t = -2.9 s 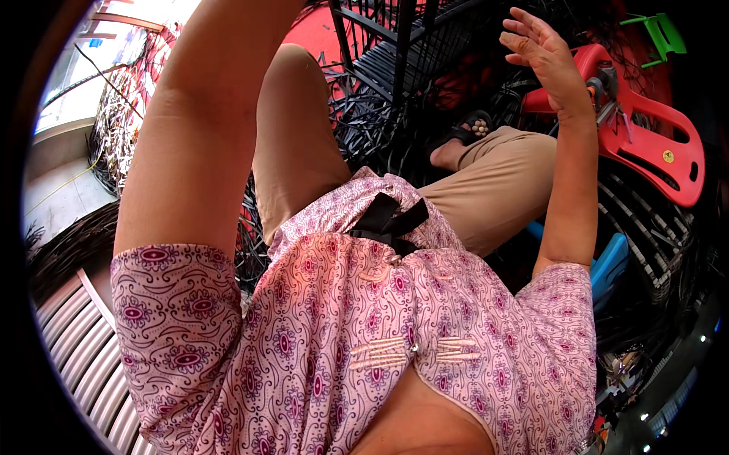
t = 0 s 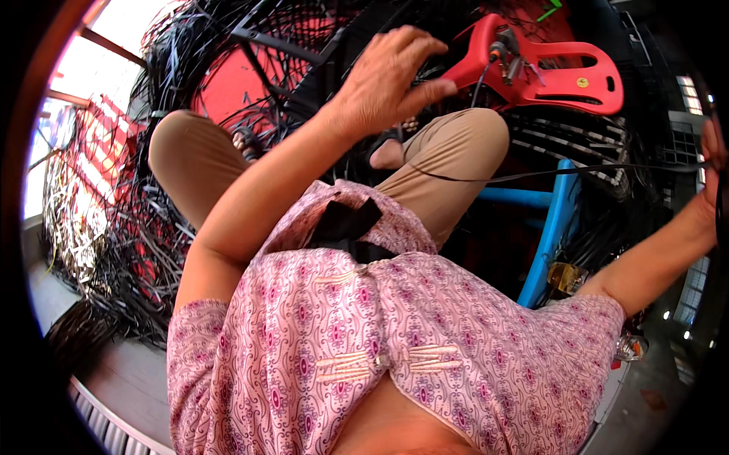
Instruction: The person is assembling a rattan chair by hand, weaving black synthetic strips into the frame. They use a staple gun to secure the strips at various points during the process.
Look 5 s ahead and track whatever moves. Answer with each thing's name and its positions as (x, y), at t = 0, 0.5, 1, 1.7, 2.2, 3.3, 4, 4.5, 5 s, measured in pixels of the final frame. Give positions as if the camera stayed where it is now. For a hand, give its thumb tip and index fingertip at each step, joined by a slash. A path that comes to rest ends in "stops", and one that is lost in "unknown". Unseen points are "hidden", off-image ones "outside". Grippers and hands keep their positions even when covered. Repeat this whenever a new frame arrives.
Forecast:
black woven rattan chair frame: (325, 51) (325, 51) (325, 51) (352, 4) (360, 13) (305, 81) (301, 59) (299, 67) (299, 67)
long black synthetic rattan strip: hidden (516, 170) (338, 140) (348, 49) (377, 122) (408, 121) (398, 119) (403, 90) (413, 113)
left hand: (448, 90)/(443, 45) (431, 189)/(419, 195) (85, 294)/(94, 285) outside (339, 2)/(326, 3) outside/(264, 2) (287, 10)/(288, 15) (333, 57)/(307, 42) (362, 133)/(361, 130)

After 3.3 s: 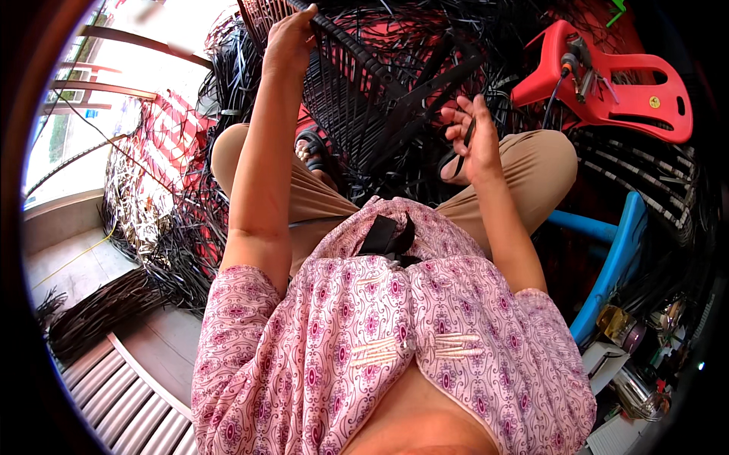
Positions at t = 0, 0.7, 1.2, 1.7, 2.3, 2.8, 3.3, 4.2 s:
black woven rattan chair frame: (364, 93) (357, 72) (352, 83) (352, 83) (352, 83) (352, 83) (350, 76) (362, 40)
long black synthetic rattan strip: (467, 139) (461, 133) (460, 109) (471, 132) (523, 140) (453, 104) (455, 76) (460, 35)
left hand: (309, 9)/(315, 15) (337, 24)/(340, 28) (383, 75)/(359, 57) (418, 151)/(418, 147) (403, 182)/(402, 176) (455, 87)/(457, 82) (446, 51)/(438, 43) (461, 13)/outside
right hand: (473, 93)/(457, 100) (493, 17)/(489, 21) (430, 143)/(427, 122) (528, 113)/(512, 96) (615, 99)/(589, 72) (464, 114)/(445, 115) (460, 90)/(445, 88) (466, 43)/(453, 44)

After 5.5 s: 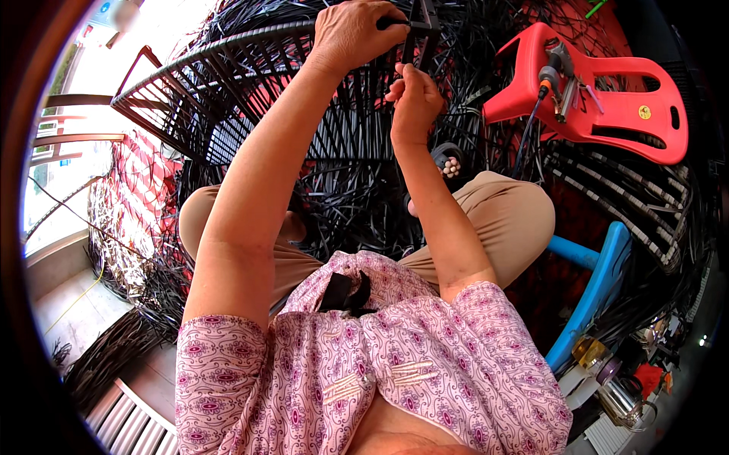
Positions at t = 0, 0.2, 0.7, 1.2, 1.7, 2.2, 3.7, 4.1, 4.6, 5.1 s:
grey pneumatic staple gun: (558, 75) (558, 75) (558, 75) (558, 75) (558, 63) (555, 67) (447, 100) (445, 97) (442, 94) (564, 49)
left hand: (405, 30)/(398, 18) (406, 30)/(399, 19) (408, 32)/(401, 19) (409, 33)/(400, 21) (403, 33)/(397, 21) (399, 35)/(393, 24) (403, 32)/(397, 20) (405, 33)/(398, 21) (405, 33)/(399, 23) (418, 39)/(399, 19)
right hand: (410, 66)/(396, 69) (411, 66)/(397, 69) (412, 67)/(397, 68) (414, 67)/(403, 66) (550, 46)/(563, 50) (539, 60)/(559, 66) (460, 124)/(469, 86) (460, 118)/(467, 84) (469, 118)/(473, 86) (553, 44)/(560, 52)

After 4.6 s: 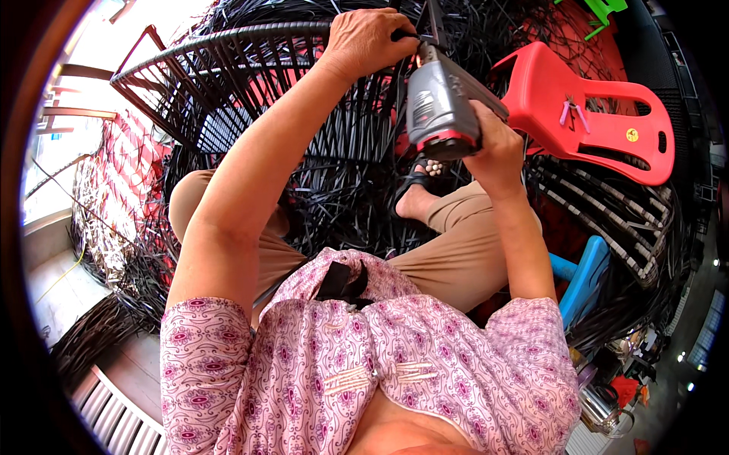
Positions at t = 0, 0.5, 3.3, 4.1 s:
black woven rattan chair frame: (273, 89) (289, 82) (284, 76) (282, 74)
long black synthetic rattan strip: (404, 74) (414, 73) (612, 347) (450, 26)
grey pneumatic staple gun: (442, 105) (561, 71) (552, 88) (552, 88)
left hand: (415, 43)/(410, 31) (427, 50)/(410, 28) (412, 12)/outside (418, 31)/(431, 16)
right hand: (465, 129)/(474, 100) (551, 65)/(557, 73) (641, 370)/(648, 362) (452, 35)/(456, 26)

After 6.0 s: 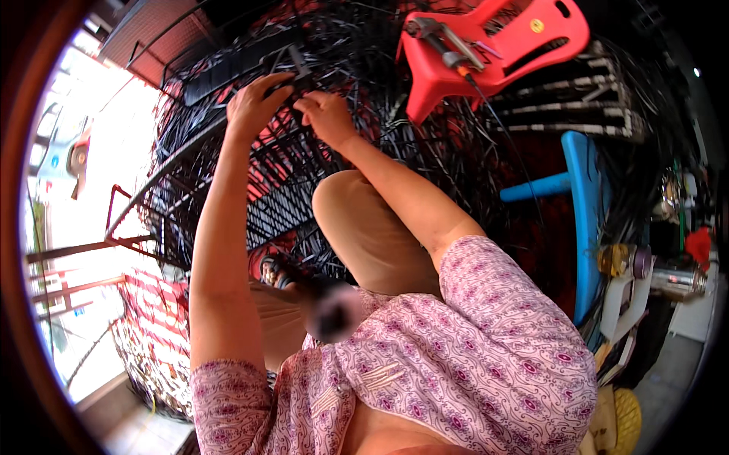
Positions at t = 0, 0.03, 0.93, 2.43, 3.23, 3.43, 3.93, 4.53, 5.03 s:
black woven rattan chair frame: (245, 176) (251, 174) (256, 195) (277, 176) (232, 184) (223, 187) (224, 178) stops
long black synthetic rattan strip: (296, 100) (302, 98) (435, 78) (632, 279) (391, 30) (324, 57) (296, 94) (310, 41) (336, 54)
left hand: (290, 89)/(288, 74) (291, 91)/(289, 75) (297, 105)/(287, 92) (283, 87)/(282, 77) (299, 88)/(295, 70) (292, 84)/(297, 69) (292, 77)/(289, 66) (291, 75)/(290, 63) (290, 71)/(284, 63)
right hand: (300, 102)/(300, 112) (301, 104)/(302, 114) (514, 76)/(515, 63) (649, 284)/(646, 285) (379, 56)/(367, 64) (321, 72)/(318, 81) (293, 99)/(285, 113) (302, 49)/(299, 44) (294, 47)/(289, 43)

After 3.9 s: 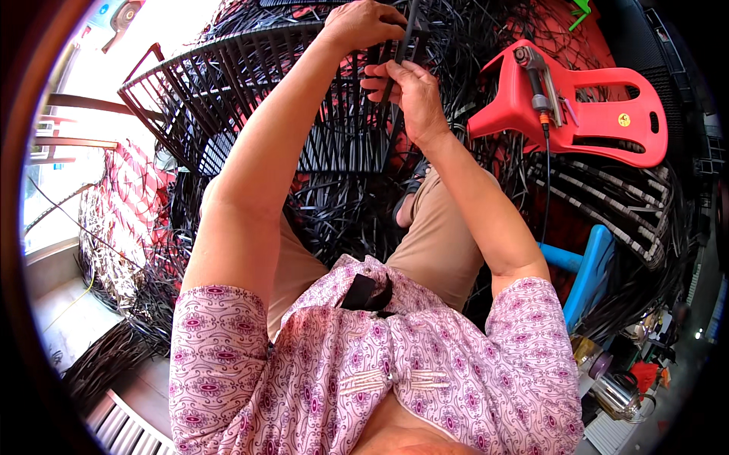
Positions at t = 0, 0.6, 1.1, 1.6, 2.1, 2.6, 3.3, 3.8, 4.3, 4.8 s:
black woven rattan chair frame: (273, 97) (272, 95) (273, 92) (272, 91) (274, 93) (286, 82) (301, 74) (293, 85) (281, 101) (278, 102)
long black synthetic rattan strip: (402, 55) (438, 12) (457, 40) (413, 51) (427, 48) (419, 57) (430, 39) (452, 42) (461, 58) (456, 55)
grey pneumatic staple gun: (539, 80) (539, 80) (539, 80) (539, 80) (539, 80) (539, 80) (533, 70) (547, 76) (449, 94) (443, 91)
right hand: (397, 58)/(379, 65) (429, 15)/(426, 7) (423, 8)/(419, 1) (428, 8)/outside (421, 8)/(419, 1) (457, 20)/(461, 4) (529, 86)/(546, 78) (530, 92)/(545, 85) (458, 125)/(469, 87) (450, 118)/(462, 79)

